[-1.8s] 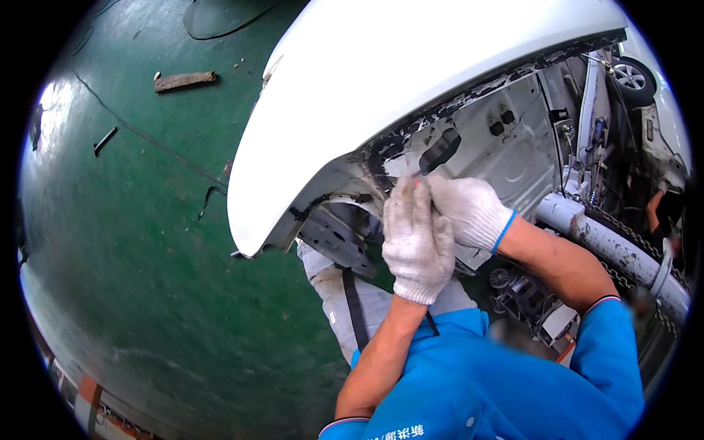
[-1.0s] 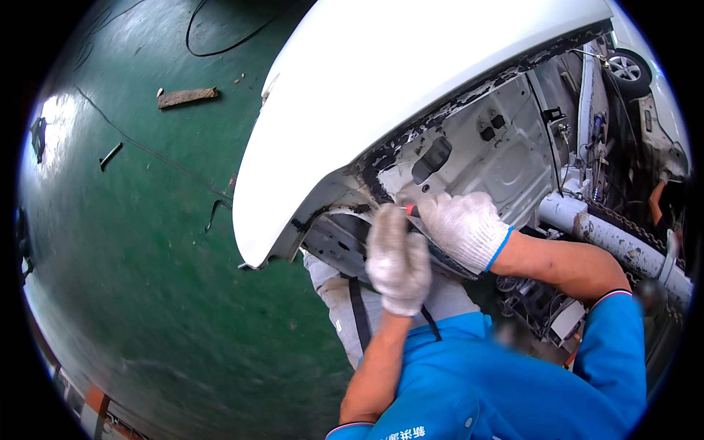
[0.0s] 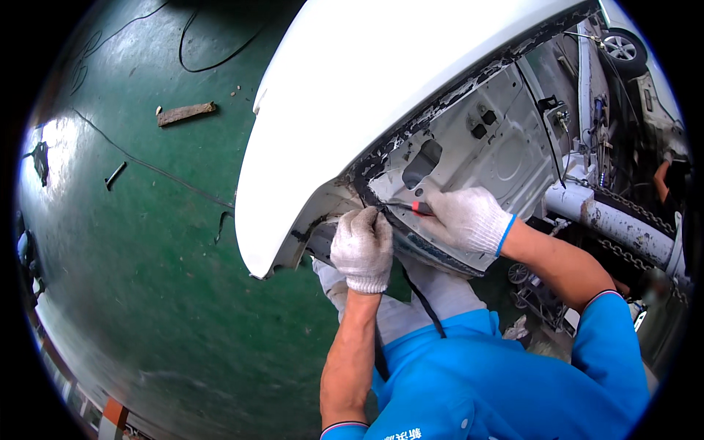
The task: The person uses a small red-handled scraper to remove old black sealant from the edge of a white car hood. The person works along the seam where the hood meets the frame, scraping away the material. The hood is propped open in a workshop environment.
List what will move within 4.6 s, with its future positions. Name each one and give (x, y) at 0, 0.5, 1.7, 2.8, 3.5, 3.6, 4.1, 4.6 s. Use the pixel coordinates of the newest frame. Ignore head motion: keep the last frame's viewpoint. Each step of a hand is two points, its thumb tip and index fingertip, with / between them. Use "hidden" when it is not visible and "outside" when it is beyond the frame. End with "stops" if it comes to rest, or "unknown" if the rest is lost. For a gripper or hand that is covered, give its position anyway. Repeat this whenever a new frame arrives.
red-handled scraper: (419, 207) (410, 212) (419, 218) (408, 193) (415, 196) (409, 195) hidden hidden
left hand: (378, 214)/(371, 208) (367, 213)/(364, 205) (368, 218)/(365, 208) (403, 245)/(401, 234) (406, 259)/(383, 231) (441, 230)/(408, 196) (442, 241)/(409, 203) (452, 219)/(416, 183)
right hand: (422, 215)/(439, 205) (422, 224)/(434, 216) (435, 234)/(439, 219) (413, 208)/(431, 195) (419, 209)/(433, 195) (423, 210)/(431, 195) (435, 226)/(436, 209) (432, 211)/(437, 191)

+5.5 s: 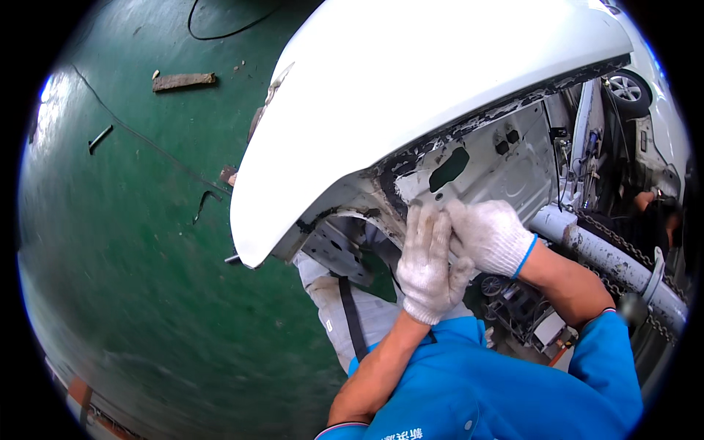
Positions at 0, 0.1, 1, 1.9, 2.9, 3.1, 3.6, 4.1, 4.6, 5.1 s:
red-handled scraper: hidden (433, 191) (437, 198) (425, 219) (429, 201) (420, 198) (424, 209) (428, 210) (420, 198) (420, 220)
left hand: (469, 252)/(437, 206) (467, 242)/(435, 197) (461, 242)/(435, 201) (386, 219)/(394, 200) (388, 217)/(386, 210) (391, 217)/(387, 209) (391, 218)/(387, 211) (391, 220)/(385, 214) (393, 218)/(387, 214) (390, 236)/(387, 231)
right hand: (450, 230)/(456, 213) (448, 221)/(454, 204) (446, 220)/(455, 208) (446, 233)/(447, 219) (436, 217)/(448, 209) (427, 212)/(443, 205) (430, 215)/(444, 206) (434, 217)/(447, 206) (430, 211)/(442, 202) (431, 227)/(442, 219)

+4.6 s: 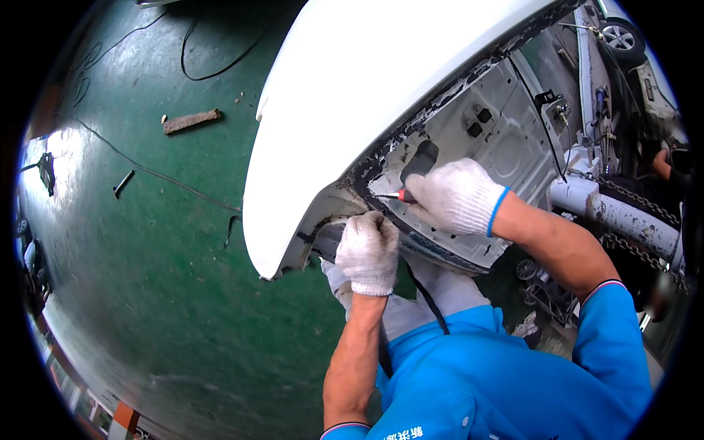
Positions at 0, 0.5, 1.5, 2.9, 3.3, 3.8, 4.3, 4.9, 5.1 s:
red-handled scraper: (404, 196) (410, 217) (414, 207) (428, 221) (420, 209) (426, 217) (419, 216) (434, 216) (431, 218)
left hand: (384, 218)/(377, 215) (384, 235)/(380, 231) (390, 230)/(376, 220) (398, 226)/(388, 215) (397, 225)/(388, 219) (394, 230)/(386, 223) (393, 234)/(386, 227) (398, 245)/(391, 239) (401, 247)/(393, 241)
right hand: (415, 207)/(428, 195) (420, 221)/(433, 212) (417, 214)/(431, 204) (436, 224)/(442, 215) (423, 220)/(436, 211) (427, 226)/(440, 215) (420, 224)/(435, 213) (439, 224)/(451, 214) (438, 224)/(451, 213)

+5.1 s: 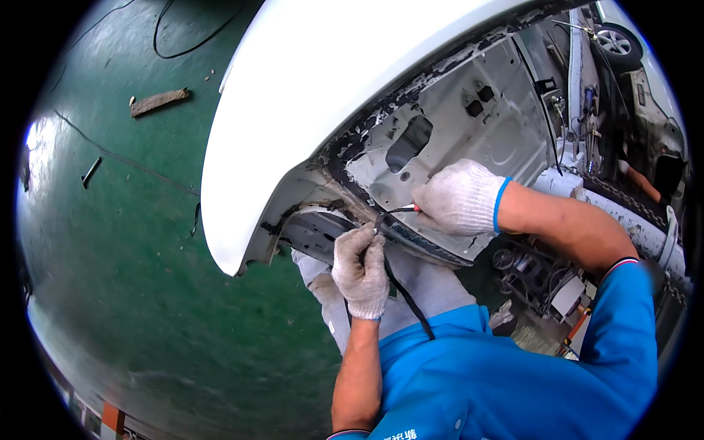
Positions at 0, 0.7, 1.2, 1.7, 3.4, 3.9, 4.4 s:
red-handled scraper: (416, 208) (420, 210) (412, 211) (433, 221) (378, 194) (372, 208) (345, 214)
left hand: (380, 241)/(371, 234) (377, 253)/(370, 247) (386, 258)/(379, 251) (377, 261)/(370, 255) (383, 230)/(370, 201) (383, 234)/(365, 208) (355, 223)/(340, 210)
right hand: (424, 215)/(439, 203) (427, 218)/(442, 210) (417, 221)/(437, 210) (440, 228)/(452, 217) (375, 215)/(378, 194) (366, 232)/(368, 216) (324, 235)/(338, 223)

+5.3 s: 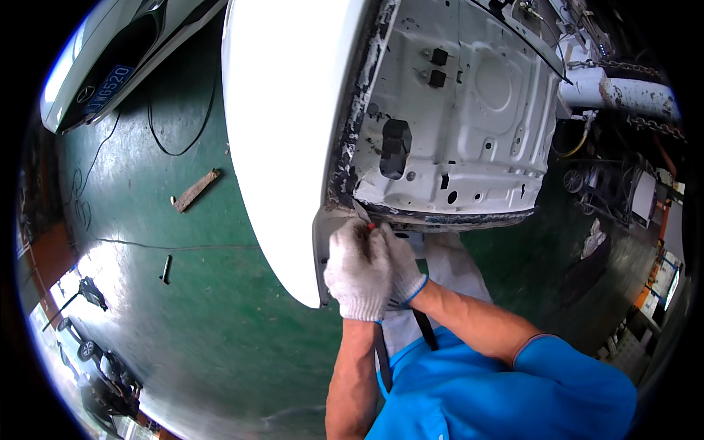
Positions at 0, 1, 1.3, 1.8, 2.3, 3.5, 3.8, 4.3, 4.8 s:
red-handled scraper: (371, 225) (370, 232) (366, 230) (364, 230) (362, 225) (343, 230) (349, 229) (360, 227) (372, 225)
left hand: (372, 232)/(361, 225) (375, 238)/(362, 229) (370, 235)/(358, 226) (367, 237)/(355, 228) (366, 232)/(352, 225) (344, 241)/(333, 230) (336, 243)/(326, 235) (351, 202)/(334, 203) (340, 196)/(328, 206)
right hand: (362, 254)/(363, 240) (363, 256)/(367, 240) (355, 253)/(368, 238) (353, 257)/(361, 239) (353, 254)/(356, 240) (340, 235)/(316, 230) (325, 244)/(303, 235) (335, 259)/(344, 238) (377, 250)/(389, 234)

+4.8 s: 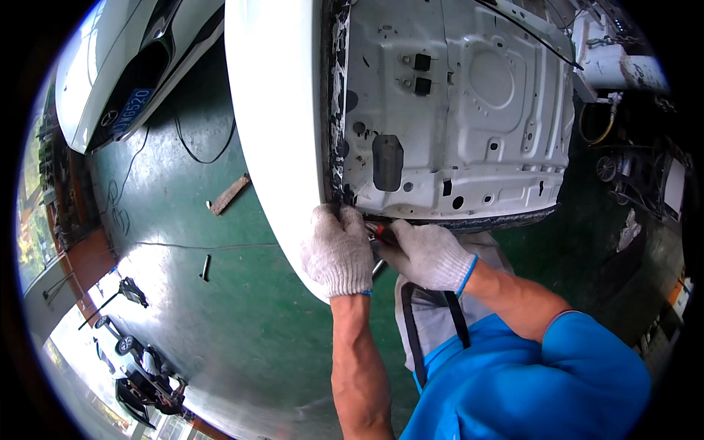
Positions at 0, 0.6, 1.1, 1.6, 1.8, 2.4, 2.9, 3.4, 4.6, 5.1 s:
red-handled scraper: (381, 231) (464, 241) (414, 236) (380, 236) (380, 232) (378, 228) (375, 230) (380, 225) (371, 235) (373, 241)
left hand: (346, 207)/(336, 216) (354, 217)/(351, 224) (346, 227)/(336, 221) (343, 227)/(334, 220) (341, 224)/(333, 221) (338, 225)/(330, 223) (337, 225)/(329, 224) (335, 229)/(328, 226) stops
right hand: (385, 256)/(399, 239) (463, 259)/(473, 245) (416, 257)/(421, 232) (372, 252)/(385, 239) (374, 249)/(388, 236) (378, 246)/(393, 231) (376, 249)/(393, 235) (385, 243)/(403, 230) (368, 252)/(385, 241) (369, 255)/(382, 243)

